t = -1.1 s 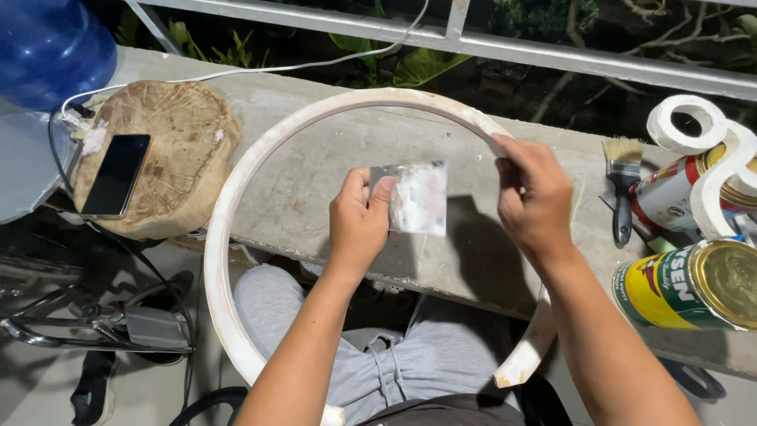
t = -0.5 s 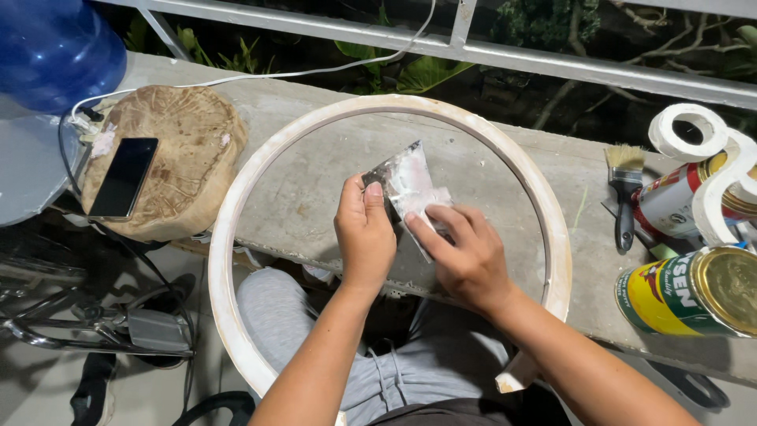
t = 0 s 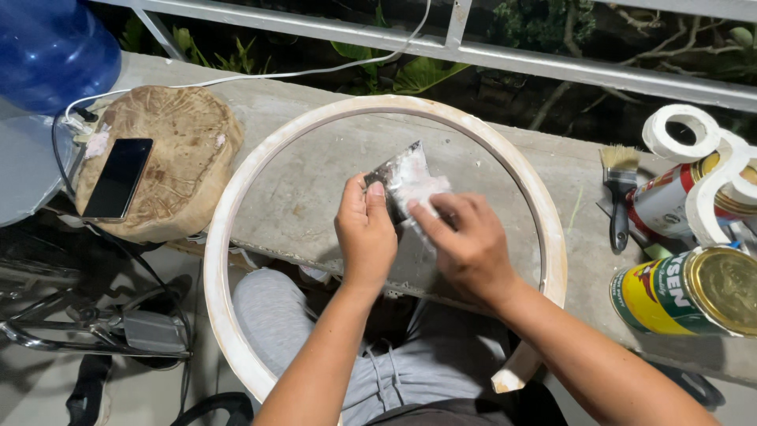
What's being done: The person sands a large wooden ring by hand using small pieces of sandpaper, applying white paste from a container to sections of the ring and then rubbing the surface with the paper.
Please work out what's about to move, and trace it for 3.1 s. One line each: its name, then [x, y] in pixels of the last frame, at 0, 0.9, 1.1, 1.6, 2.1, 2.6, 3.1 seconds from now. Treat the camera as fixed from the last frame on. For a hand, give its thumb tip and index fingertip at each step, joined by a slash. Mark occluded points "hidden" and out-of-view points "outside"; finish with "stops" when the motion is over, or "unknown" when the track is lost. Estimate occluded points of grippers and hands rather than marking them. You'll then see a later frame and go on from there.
metal scraper blade with pinkish-white paste: [399, 180] [401, 208] [397, 223] [391, 232] [394, 225] [368, 184] [378, 179]
metal scraper blade with white smears: [427, 211] [427, 181] [429, 179] [431, 201] [447, 177] [482, 168] [443, 168]
left hand: [367, 185]/[380, 181] [407, 196]/[414, 213] [409, 209]/[422, 210] [403, 210]/[411, 218] [394, 213]/[401, 220] [354, 186]/[352, 181] [358, 181]/[351, 181]
right hand: [433, 221]/[411, 206] [447, 200]/[427, 178] [455, 219]/[432, 173] [435, 186]/[438, 163] [461, 156]/[465, 151] [504, 157]/[501, 138] [463, 154]/[467, 154]

